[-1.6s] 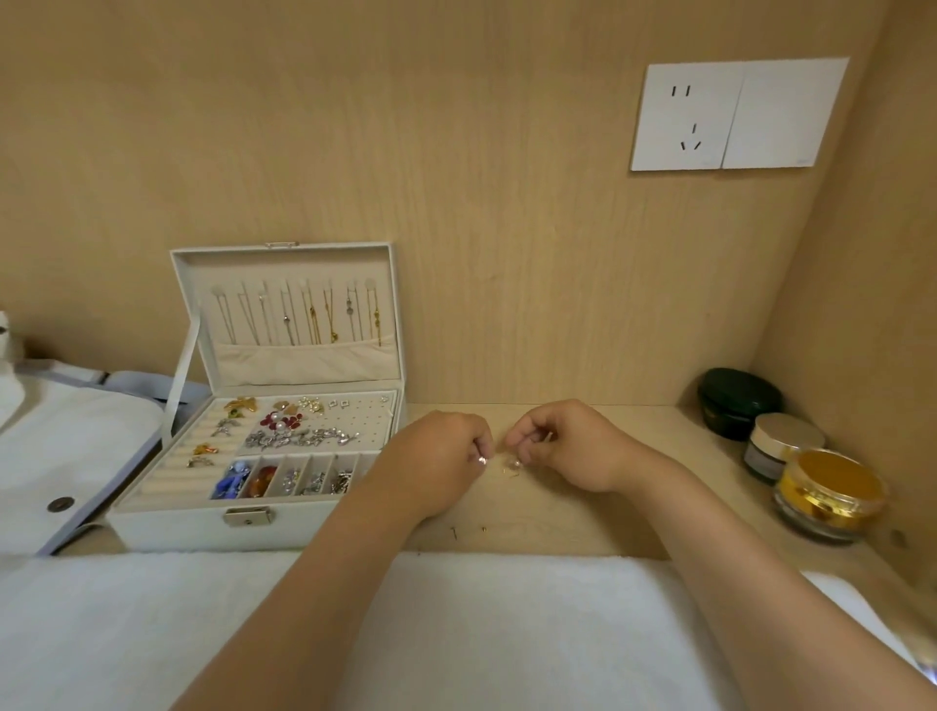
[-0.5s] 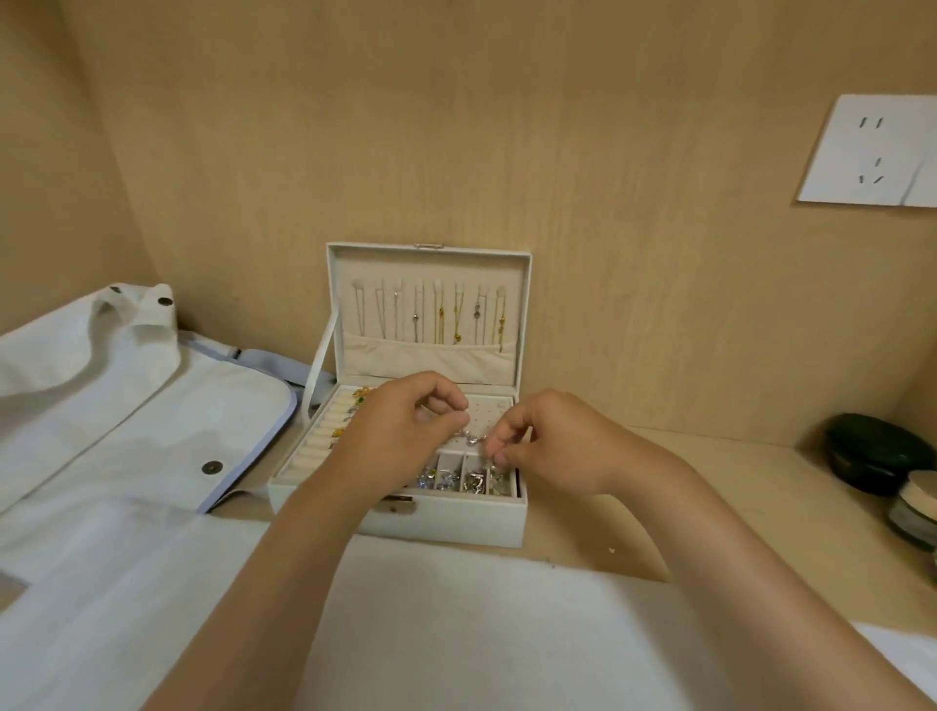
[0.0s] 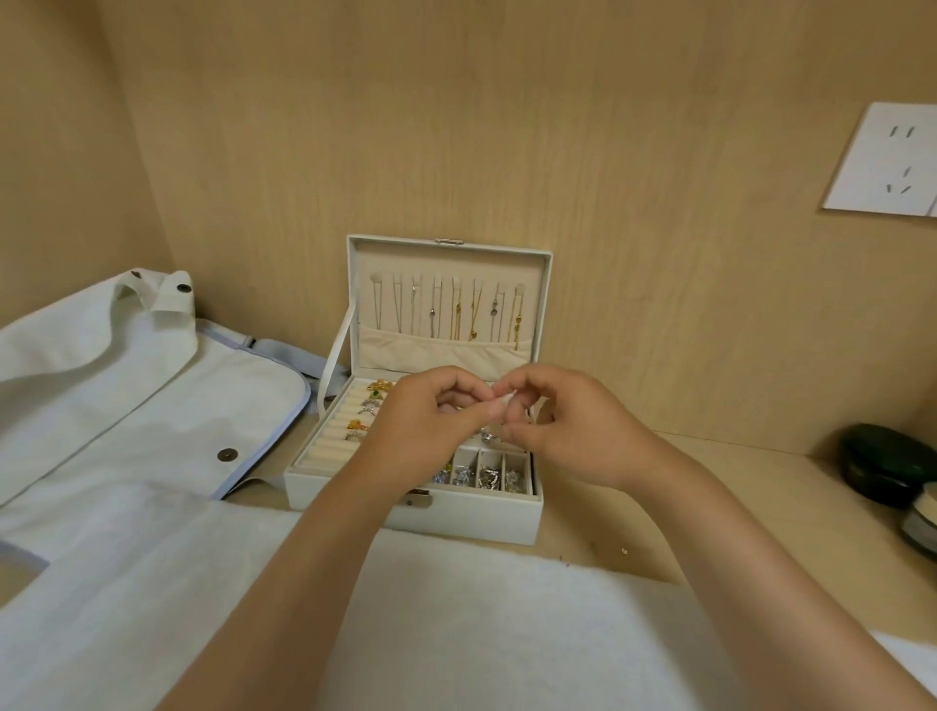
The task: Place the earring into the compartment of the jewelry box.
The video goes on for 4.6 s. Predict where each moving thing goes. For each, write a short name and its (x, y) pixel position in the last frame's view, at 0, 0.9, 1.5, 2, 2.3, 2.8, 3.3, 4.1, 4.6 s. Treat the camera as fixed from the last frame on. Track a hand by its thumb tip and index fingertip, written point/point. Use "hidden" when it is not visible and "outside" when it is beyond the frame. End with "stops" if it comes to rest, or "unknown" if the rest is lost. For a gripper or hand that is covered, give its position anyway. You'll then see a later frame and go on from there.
shiny silver earring: (507, 397) (521, 406) (512, 410) (519, 406) (521, 406) (524, 407) (524, 407) (524, 407) hidden
tiny pale stud earring: (625, 551) (625, 551) (625, 551) (625, 551) (625, 551) (640, 495) (632, 496) (611, 476) (598, 432)
tiny stud earring: hidden hidden hidden hidden (623, 551) hidden hidden (600, 480) (588, 428)
left hand: (500, 407)/(495, 402) (488, 424)/(491, 398) (498, 439)/(500, 403) (506, 437)/(505, 403) (575, 457)/(579, 433) (630, 522)/(638, 520) (640, 549)/(632, 540) (618, 478)/(612, 473) (590, 428)/(594, 435)
right hand: (503, 428)/(493, 405) (526, 401)/(520, 400) (520, 405)/(516, 409) (529, 404)/(528, 403) (614, 457)/(601, 456) (639, 499)/(628, 485) (631, 493)/(630, 497) (611, 485)/(599, 465) (585, 442)/(595, 429)

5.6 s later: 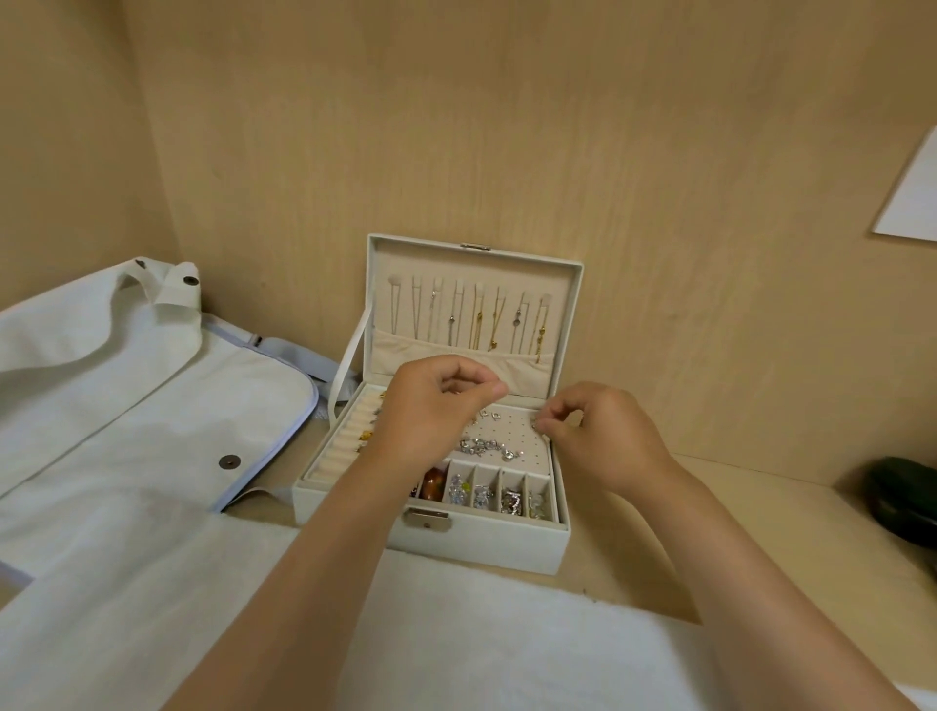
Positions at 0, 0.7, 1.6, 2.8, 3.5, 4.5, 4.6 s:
tiny stud earring: (502, 386) (488, 375) (520, 372) (530, 437) hidden hidden hidden
tiny dark stud earring: (621, 583) (621, 583) (621, 583) (621, 583) (621, 583) (605, 519) (605, 517)
left hand: (504, 385)/(499, 381) (487, 375)/(491, 370) (515, 364)/(530, 371) (527, 445)/(533, 425) (585, 476)/(587, 465) (629, 543)/(619, 525) (628, 537)/(617, 523)
right hand: (540, 422)/(539, 426) (540, 424)/(533, 426) (518, 379)/(525, 367) (537, 436)/(530, 441) (626, 526)/(605, 520) (598, 520)/(582, 531) (599, 517)/(578, 525)

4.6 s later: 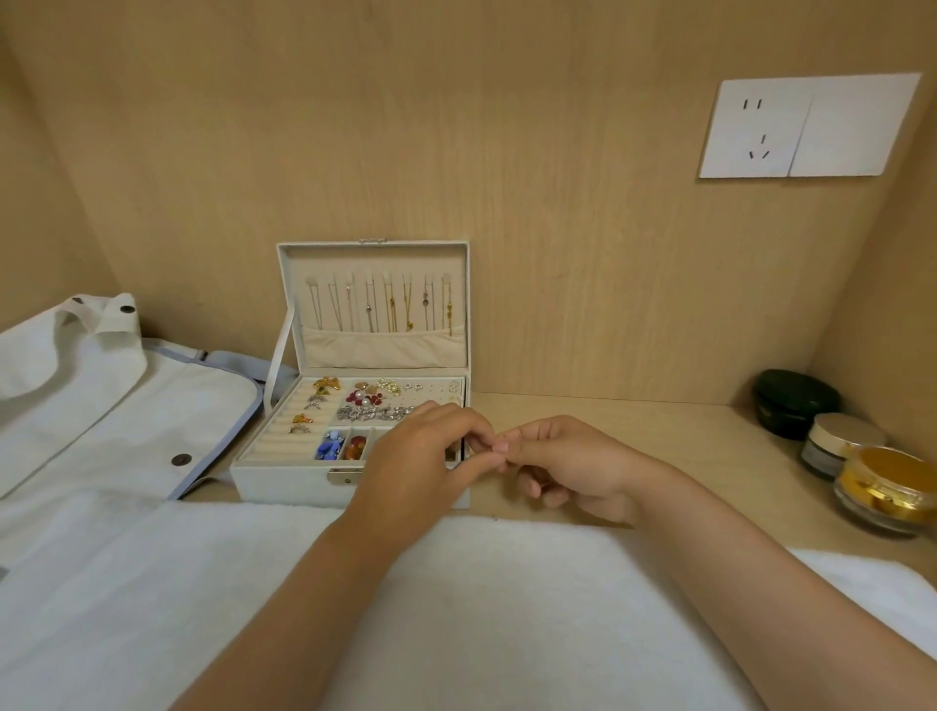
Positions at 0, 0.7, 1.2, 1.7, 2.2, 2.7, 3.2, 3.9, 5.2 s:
tiny dark stud earring: (498, 450) (479, 449) (477, 441) (463, 421) (417, 373) (395, 390) (409, 401) (407, 368) (441, 410)
tiny metal stud earring: (495, 519) (486, 514) (489, 434) (470, 416) (428, 365) (441, 400) (443, 408) hidden hidden
left hand: (506, 460)/(496, 450) (481, 452)/(480, 447) (480, 447)/(481, 436) (465, 423)/(471, 425) (421, 375)/(425, 374) (400, 389)/(398, 390) (412, 400)/(415, 399) (404, 361)/(417, 363) (428, 425)/(426, 385)
right hand: (491, 450)/(479, 462) (491, 516)/(485, 520) (492, 435)/(487, 446) (472, 417)/(466, 421) (433, 367)/(431, 364) (448, 400)/(447, 405) (448, 404)/(449, 412) (410, 374)/(417, 364) (448, 409)/(446, 414)

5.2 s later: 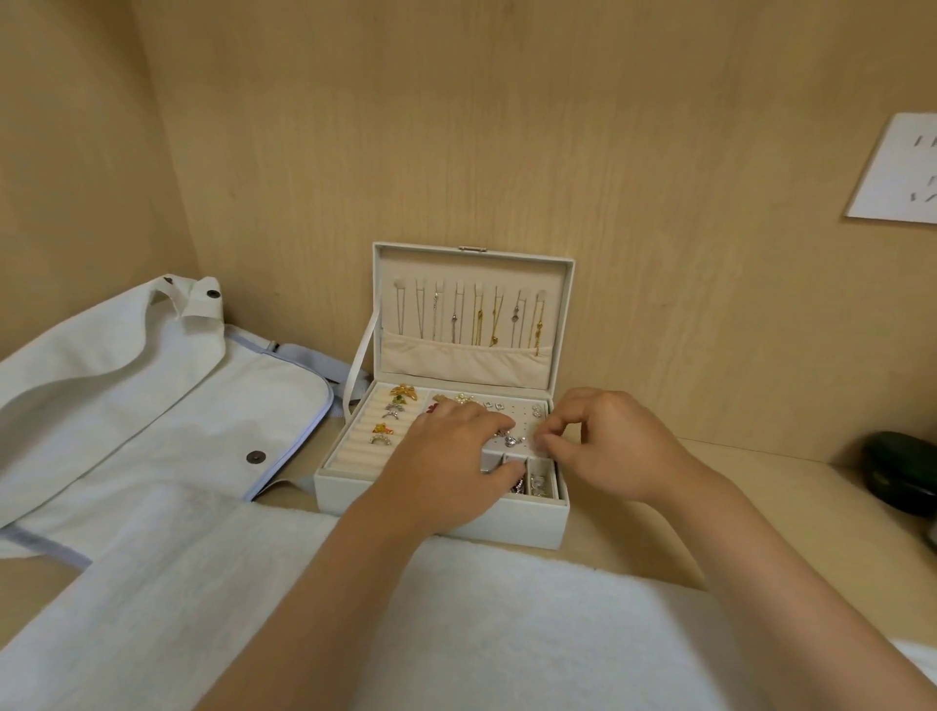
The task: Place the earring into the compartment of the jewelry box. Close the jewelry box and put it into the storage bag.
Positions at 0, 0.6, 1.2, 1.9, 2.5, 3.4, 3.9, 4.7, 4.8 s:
white jewelry box: (452, 418) (450, 419) (449, 431) (449, 450) (446, 447) (599, 457) (612, 456) stops
white canvas storage bag with blue straps: (161, 408) (161, 408) (161, 408) (161, 408) (161, 408) (161, 408) (150, 414) (156, 406) (184, 406)
left hand: (522, 454)/(518, 408) (418, 278)/(378, 227) (380, 315)/(366, 274) (384, 482)/(394, 416) (410, 470)/(400, 407) (508, 449)/(504, 379) (158, 457)/(187, 419) (97, 394)/(161, 368) (142, 400)/(207, 374)
right hand: (541, 438)/(539, 443) (544, 319)/(566, 281) (565, 336)/(562, 308) (512, 492)/(496, 417) (478, 499)/(459, 425) (553, 443)/(555, 412) (258, 486)/(233, 454) (318, 360)/(292, 345) (345, 366)/(328, 357)

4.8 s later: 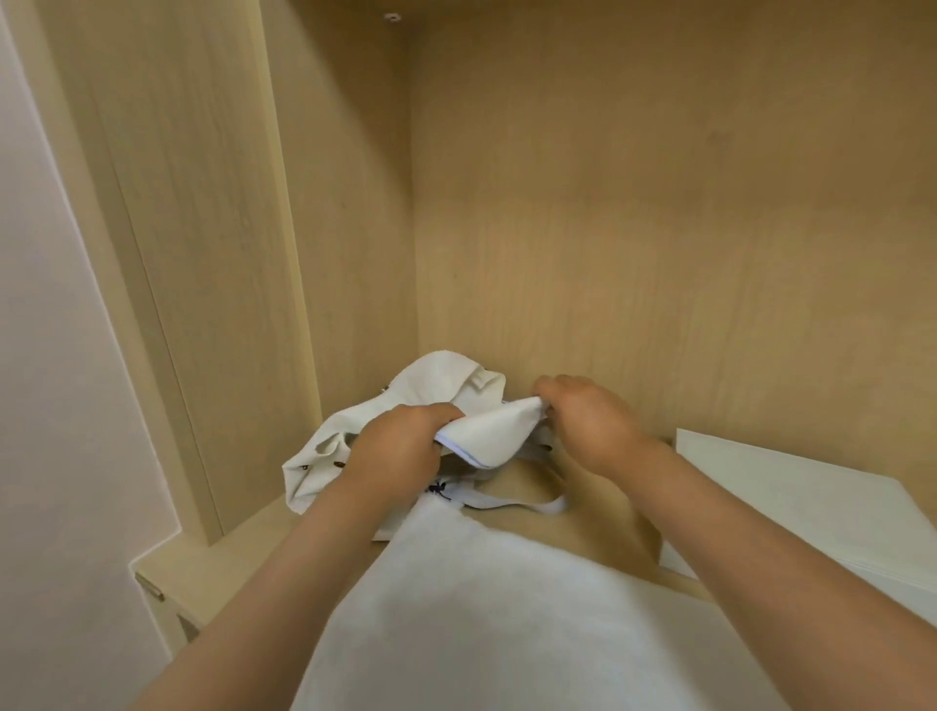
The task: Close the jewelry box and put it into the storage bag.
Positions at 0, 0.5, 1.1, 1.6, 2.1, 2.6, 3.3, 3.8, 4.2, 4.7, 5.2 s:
white canvas storage bag with blue straps: (427, 437) (455, 463) (444, 466) (514, 463) (529, 482) (509, 472) (479, 504) (496, 487) (488, 482) (477, 479) (477, 479)
left hand: (430, 434)/(467, 418) (451, 491)/(486, 475) (373, 521)/(352, 462) (422, 400)/(473, 386) (457, 474)/(462, 441) (420, 483)/(445, 475) (392, 534)/(394, 541) (490, 480)/(479, 440) (442, 479)/(441, 446) (690, 510)/(705, 510) (675, 486)/(674, 448)
right hand: (557, 420)/(544, 411) (475, 551)/(448, 433) (466, 466)/(438, 426) (555, 500)/(566, 493) (593, 467)/(523, 457) (535, 477)/(495, 466) (503, 434)/(501, 467) (512, 498)/(520, 471) (510, 456)/(516, 405) (680, 517)/(668, 498) (708, 508)/(678, 471)

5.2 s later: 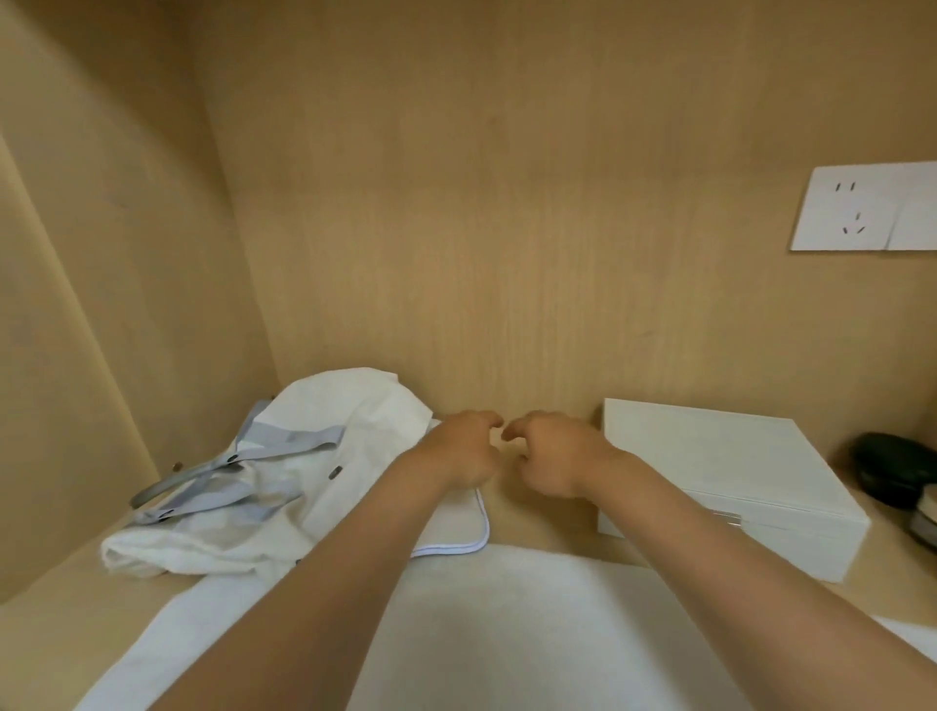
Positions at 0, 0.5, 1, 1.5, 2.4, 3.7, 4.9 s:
white jewelry box: (725, 481) (725, 481) (725, 481) (725, 481) (725, 481) (716, 484) (718, 460)
white canvas storage bag with blue straps: (300, 476) (308, 478) (306, 478) (346, 493) (343, 480) stops
left hand: (493, 448)/(498, 412) (375, 463)/(380, 445) (398, 467)/(394, 419) (452, 513)/(438, 473) (564, 463)/(556, 429) (658, 514)/(648, 452) (653, 321)/(632, 334)
right hand: (521, 462)/(503, 433) (414, 528)/(417, 490) (449, 549)/(428, 525) (494, 559)/(519, 578) (607, 480)/(599, 426) (731, 527)/(759, 558) (558, 452)/(558, 438)

